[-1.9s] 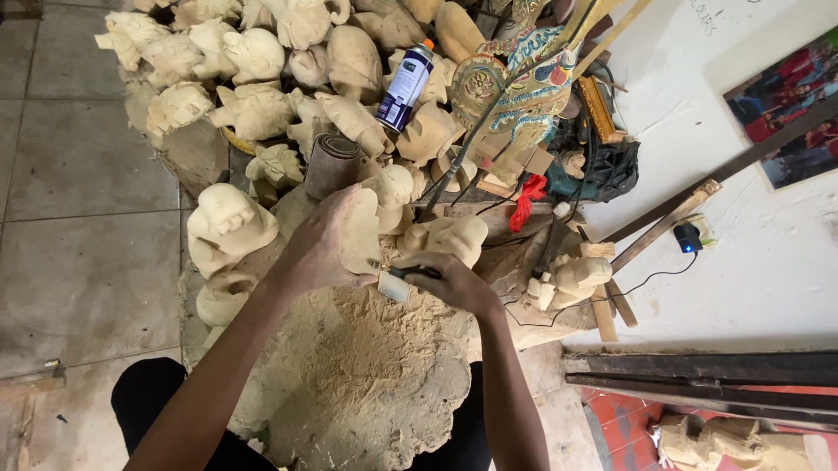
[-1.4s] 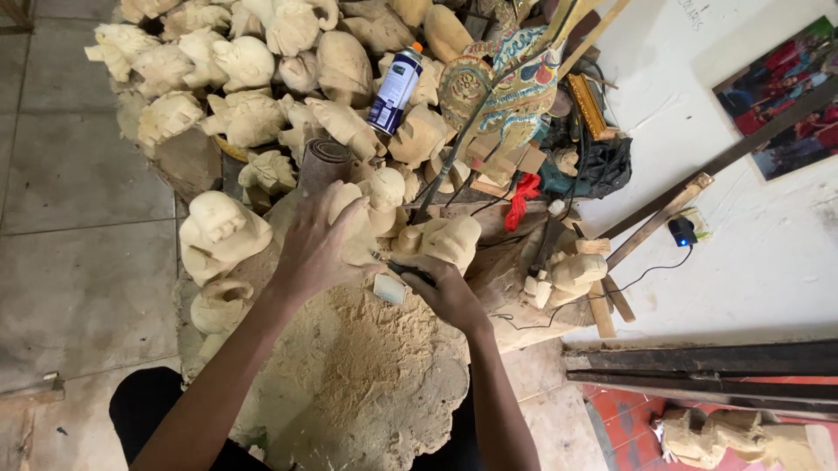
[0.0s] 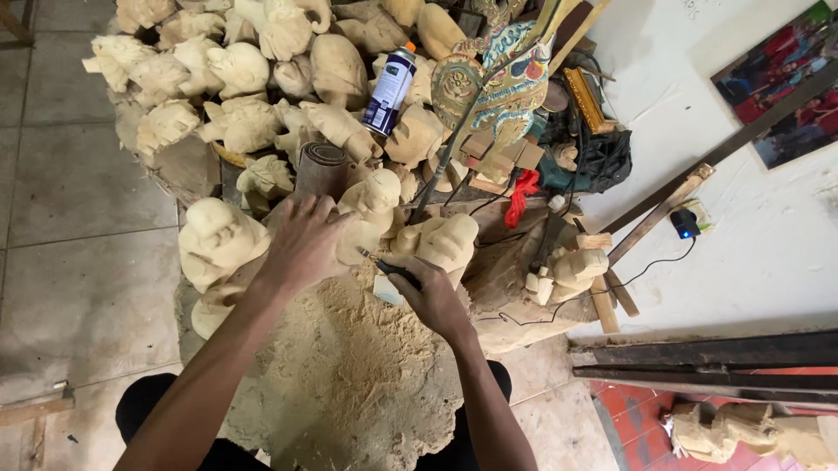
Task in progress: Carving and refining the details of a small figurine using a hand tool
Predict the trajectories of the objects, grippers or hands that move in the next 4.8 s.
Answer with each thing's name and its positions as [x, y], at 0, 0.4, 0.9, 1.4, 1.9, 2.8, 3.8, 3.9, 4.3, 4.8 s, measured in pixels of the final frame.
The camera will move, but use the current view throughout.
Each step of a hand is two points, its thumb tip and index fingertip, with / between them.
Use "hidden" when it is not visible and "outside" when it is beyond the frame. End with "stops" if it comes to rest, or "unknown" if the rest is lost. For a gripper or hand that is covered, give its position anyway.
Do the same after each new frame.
black corded rotary carving tool: [397, 272] [410, 254] [410, 253] [412, 251] [411, 255] [408, 255] [402, 262] stops
right hand: [388, 275]/[381, 259] [396, 260]/[393, 245] [397, 255]/[392, 242] [399, 249]/[396, 234] [396, 255]/[394, 240] [396, 252]/[392, 238] [389, 262]/[391, 245] stops

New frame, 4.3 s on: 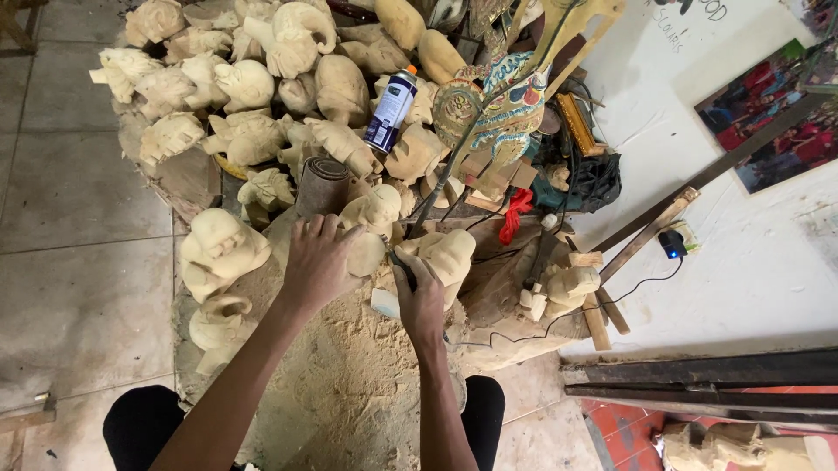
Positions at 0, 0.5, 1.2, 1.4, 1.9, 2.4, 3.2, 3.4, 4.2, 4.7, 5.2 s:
black corded rotary carving tool: [405, 271] [403, 271] [407, 276] [408, 279] [412, 281] [410, 274] [399, 289] [401, 285] [403, 288] [415, 274] [408, 269]
right hand: [392, 269]/[392, 252] [392, 270]/[392, 251] [394, 276]/[395, 264] [393, 278]/[395, 265] [396, 277]/[398, 266] [397, 275]/[397, 262] [385, 292]/[386, 286] [389, 284]/[387, 277] [390, 288]/[386, 282] [404, 273]/[404, 264] [398, 271]/[394, 256]

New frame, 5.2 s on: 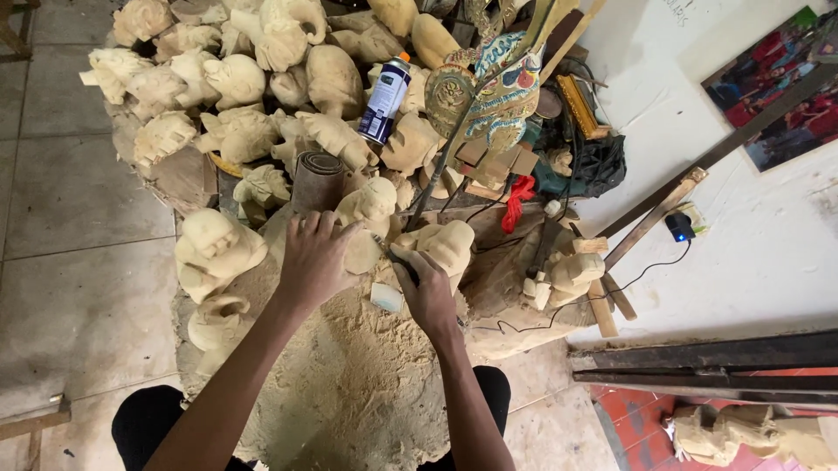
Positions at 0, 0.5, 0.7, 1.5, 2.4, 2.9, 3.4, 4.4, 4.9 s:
black corded rotary carving tool: [405, 266] [374, 262] [376, 265] [357, 267] [359, 281] [341, 276] [331, 286] [385, 269] [372, 273]
left hand: [359, 271]/[356, 224] [362, 273]/[358, 225] [361, 274]/[356, 224] [359, 273]/[357, 227] [356, 272]/[353, 227] [345, 260]/[355, 222] [341, 257]/[361, 218] [346, 269]/[350, 223] [347, 267]/[352, 221]
right hand: [394, 267]/[390, 253] [394, 264]/[391, 250] [393, 266]/[392, 253] [393, 263]/[391, 247] [390, 276]/[388, 263] [394, 276]/[392, 269] [384, 286]/[381, 276] [404, 283]/[415, 252] [396, 299]/[406, 249]

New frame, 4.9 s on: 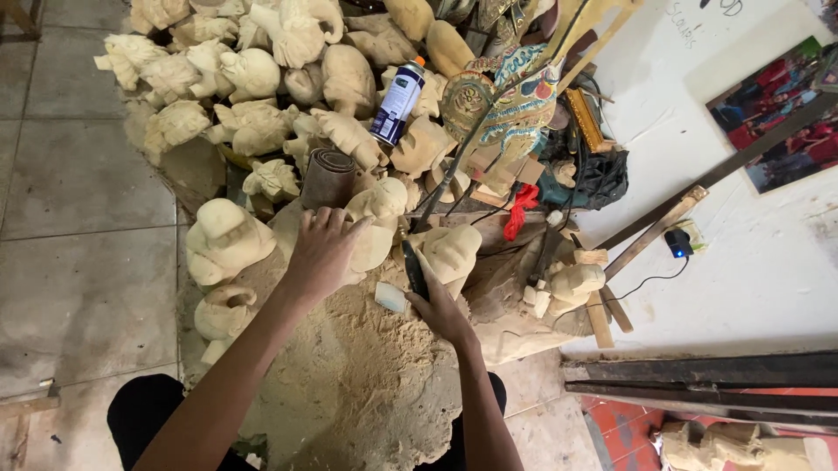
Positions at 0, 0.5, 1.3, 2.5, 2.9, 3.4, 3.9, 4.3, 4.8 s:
black corded rotary carving tool: [415, 271] [406, 276] [405, 282] [422, 290] stops
small piece of sandpaper: [390, 297] [390, 297] [390, 297] [400, 294] [427, 270] [369, 265] [405, 227] [368, 260] hidden
left hand: [353, 265]/[361, 219] [353, 267]/[362, 221] [354, 267]/[362, 220] [346, 281]/[341, 228] [367, 280]/[356, 224] [357, 271]/[347, 233] [364, 285]/[358, 238] stops
right hand: [402, 299]/[414, 250] [417, 309]/[407, 251] [419, 314]/[395, 276] [404, 295]/[402, 291] [431, 271]/[429, 264] [360, 283]/[347, 270] [395, 252]/[388, 236] [360, 283]/[342, 270] [377, 270]/[357, 247]

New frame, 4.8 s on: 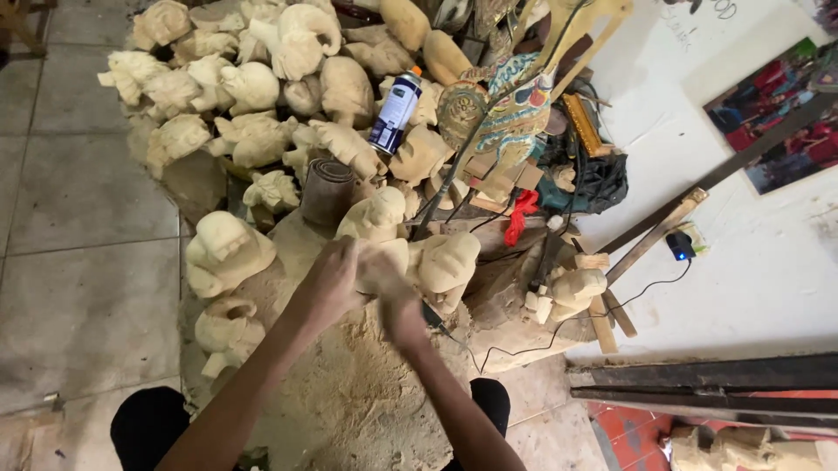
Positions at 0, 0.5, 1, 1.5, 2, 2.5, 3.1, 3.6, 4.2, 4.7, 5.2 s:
small piece of sandpaper: hidden hidden hidden hidden [401, 242] [396, 247] [390, 253] [369, 267] [364, 262] [358, 270] hidden
right hand: [377, 277]/[357, 254] [393, 249]/[404, 226] [387, 271]/[381, 247] [385, 262]/[379, 244] [394, 251]/[394, 245] [397, 278]/[386, 253] [387, 275]/[380, 258] [375, 285]/[360, 273] [369, 286]/[351, 280] [367, 286]/[354, 270] [382, 273]/[365, 280]

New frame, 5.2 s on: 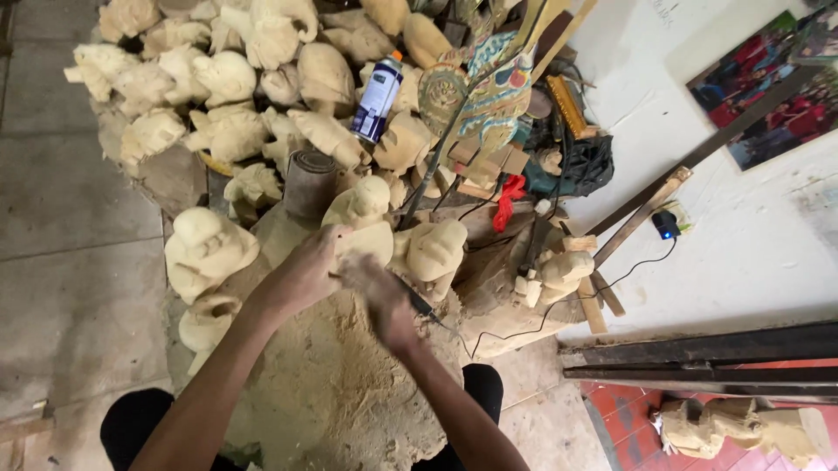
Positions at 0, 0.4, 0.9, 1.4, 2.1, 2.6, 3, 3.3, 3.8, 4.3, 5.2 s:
left hand: [350, 281]/[343, 233] [353, 281]/[346, 234] [353, 281]/[344, 232] [357, 283]/[346, 234] [354, 281]/[344, 234] [355, 283]/[347, 232] [358, 285]/[351, 233] [354, 288]/[347, 237] [354, 279]/[346, 228] [353, 279]/[342, 226] [364, 297]/[327, 229]
right hand: [370, 263]/[354, 270] [346, 275]/[327, 268] [375, 240]/[358, 226] [358, 259]/[341, 244] [372, 250]/[366, 250] [362, 267]/[344, 260] [379, 249]/[372, 236] [378, 259]/[363, 247] [374, 269]/[364, 257] [396, 242]/[386, 229] [398, 254]/[387, 245]

